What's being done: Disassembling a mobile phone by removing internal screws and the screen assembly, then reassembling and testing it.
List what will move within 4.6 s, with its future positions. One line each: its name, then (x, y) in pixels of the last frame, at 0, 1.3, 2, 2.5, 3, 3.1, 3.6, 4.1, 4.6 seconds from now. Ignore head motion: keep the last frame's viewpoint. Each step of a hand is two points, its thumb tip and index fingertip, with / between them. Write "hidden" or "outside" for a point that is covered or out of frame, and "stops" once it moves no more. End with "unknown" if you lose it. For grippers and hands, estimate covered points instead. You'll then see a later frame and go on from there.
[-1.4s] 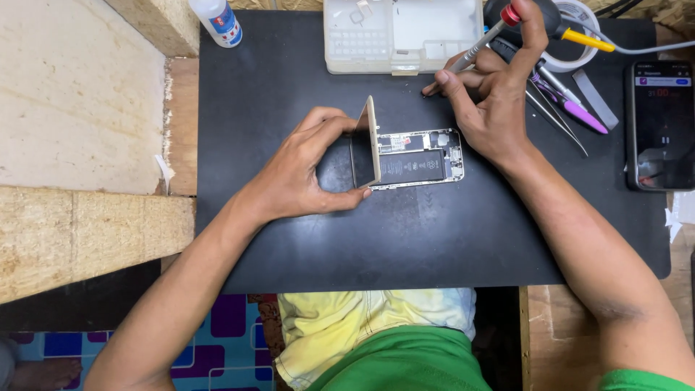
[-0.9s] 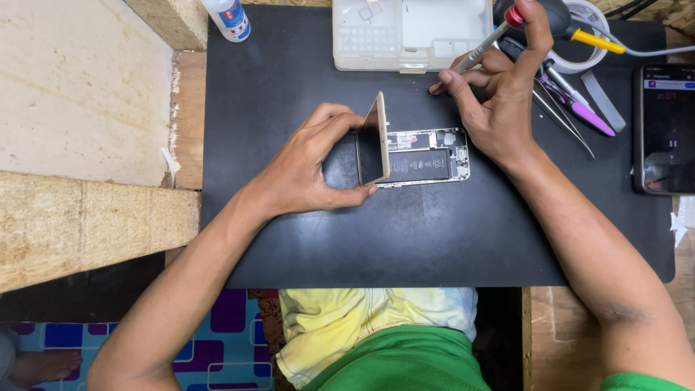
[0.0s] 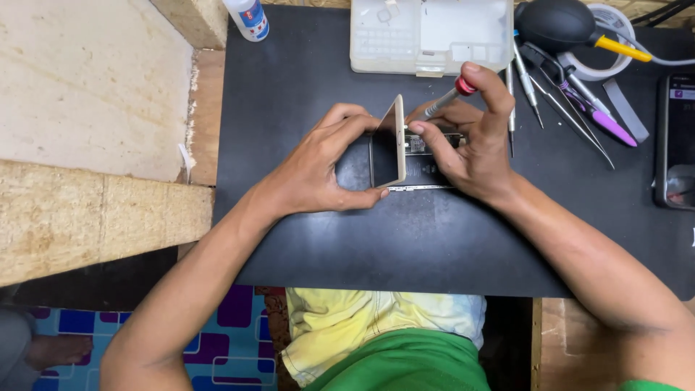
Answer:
silver screwdriver with red cap: (438, 106) (415, 106) (422, 107) (484, 59) (479, 60) (479, 60) (507, 58) (509, 59) (436, 107)
right hand: (414, 123)/(468, 73) (406, 121)/(424, 82) (409, 121)/(436, 75) (469, 56)/(527, 23) (465, 59)/(521, 24) (464, 58)/(521, 26) (489, 55)/(555, 19) (497, 54)/(565, 24) (416, 116)/(465, 79)

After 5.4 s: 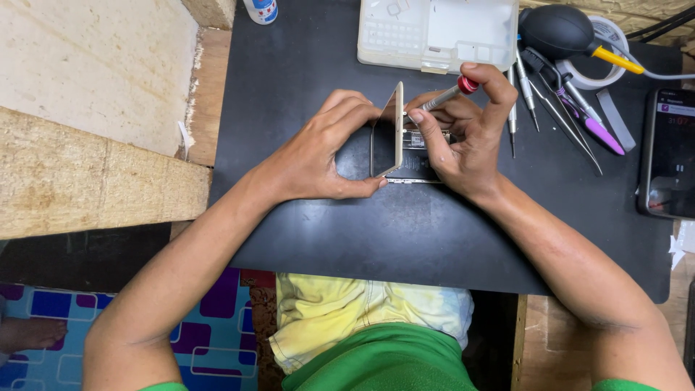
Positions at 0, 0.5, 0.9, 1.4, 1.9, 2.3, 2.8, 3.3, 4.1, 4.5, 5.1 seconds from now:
silver screwdriver with red cap: (438, 101) (421, 101) (416, 101) (419, 100) (419, 95) (418, 99) (522, 57) (499, 61) (502, 59) (506, 58) (509, 56)
right hand: (417, 110)/(464, 76) (404, 116)/(441, 76) (398, 115)/(428, 65) (402, 112)/(433, 64) (403, 109)/(433, 58) (395, 117)/(424, 67) (501, 57)/(575, 16) (484, 60)/(540, 28) (487, 58)/(545, 22) (492, 55)/(554, 19) (493, 54)/(556, 19)

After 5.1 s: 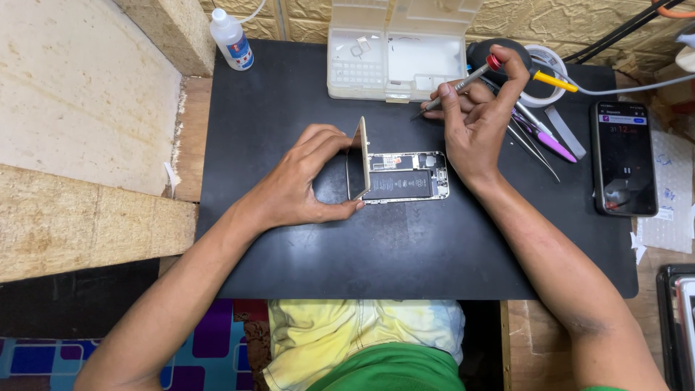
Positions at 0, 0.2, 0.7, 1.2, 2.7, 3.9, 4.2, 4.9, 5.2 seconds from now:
silver screwdriver with red cap: (457, 87) (456, 88) (402, 140) (399, 142) (445, 90) stops
right hand: (444, 85)/(491, 55) (444, 85)/(491, 57) (388, 150)/(421, 112) (386, 149)/(415, 113) (434, 90)/(477, 60) (439, 86)/(484, 59) (439, 85)/(486, 56) (438, 90)/(484, 55) (439, 91)/(483, 56)

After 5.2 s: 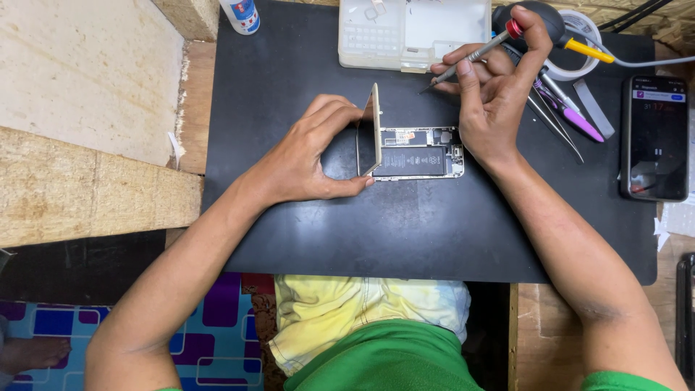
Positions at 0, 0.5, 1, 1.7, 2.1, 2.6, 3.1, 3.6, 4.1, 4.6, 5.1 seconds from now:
white smartphone: (407, 152) (404, 151) (395, 153) (391, 154) (389, 154) (390, 153) (389, 155) (407, 152) stops
silver screwdriver with red cap: (471, 59) (455, 78) (409, 113) (397, 114) (390, 117) (392, 119) (396, 123) (457, 76) (523, 113) stops
right hand: (461, 58)/(514, 16) (446, 80)/(502, 37) (397, 128)/(430, 86) (389, 130)/(417, 88) (386, 128)/(403, 91) (384, 125)/(408, 97) (387, 130)/(411, 102) (439, 72)/(495, 39) (513, 118)/(519, 68) (419, 213)/(421, 173) (413, 202)/(409, 155)

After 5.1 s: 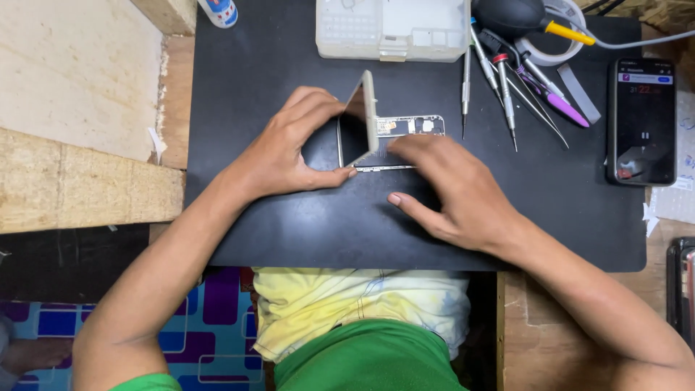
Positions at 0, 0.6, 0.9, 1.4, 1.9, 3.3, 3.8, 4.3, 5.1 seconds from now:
white smartphone: (387, 139) (394, 137) (393, 142) (388, 142) (388, 143) (392, 158) (386, 170) (384, 167) (371, 157)
left hand: (352, 172)/(350, 114) (356, 181)/(351, 110) (352, 199)/(342, 135) (355, 194)/(337, 137) (351, 157)/(332, 141) (350, 153)/(356, 135) (374, 169)/(379, 156) (367, 168)/(373, 161) (351, 150)/(352, 139)
right hand: (392, 190)/(386, 143) (426, 171)/(418, 95) (427, 173)/(420, 112) (421, 172)/(408, 112) (416, 176)/(408, 116) (445, 147)/(425, 135) (437, 172)/(415, 156) (438, 168)/(411, 147) (434, 155)/(416, 149)

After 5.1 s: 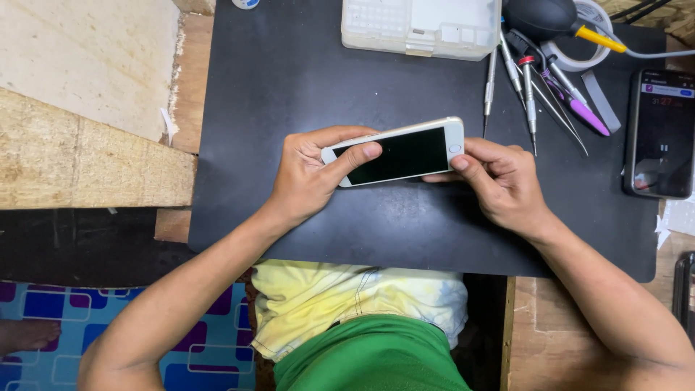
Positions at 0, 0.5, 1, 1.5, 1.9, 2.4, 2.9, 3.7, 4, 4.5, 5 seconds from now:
white smartphone: (395, 153) (403, 205) (414, 211) (412, 198) (404, 188) (397, 180) (393, 173) (381, 172) (392, 184) (399, 199) (404, 200)
left hand: (377, 145)/(379, 133) (412, 197)/(409, 169) (405, 218)/(404, 196) (416, 198)/(410, 150) (402, 146)/(412, 137) (384, 132)/(393, 127) (376, 124)/(386, 116) (318, 141)/(327, 131) (337, 163)/(341, 142) (376, 192)/(372, 176) (392, 201)/(388, 186)
right hand: (458, 155)/(439, 148) (448, 169)/(437, 166) (451, 213)/(433, 188) (446, 173)/(433, 158) (423, 165)/(408, 145) (423, 188)/(412, 191) (432, 187)/(416, 187) (403, 237)/(419, 169) (405, 220)/(432, 182) (431, 206)/(424, 186) (435, 195)/(420, 187)

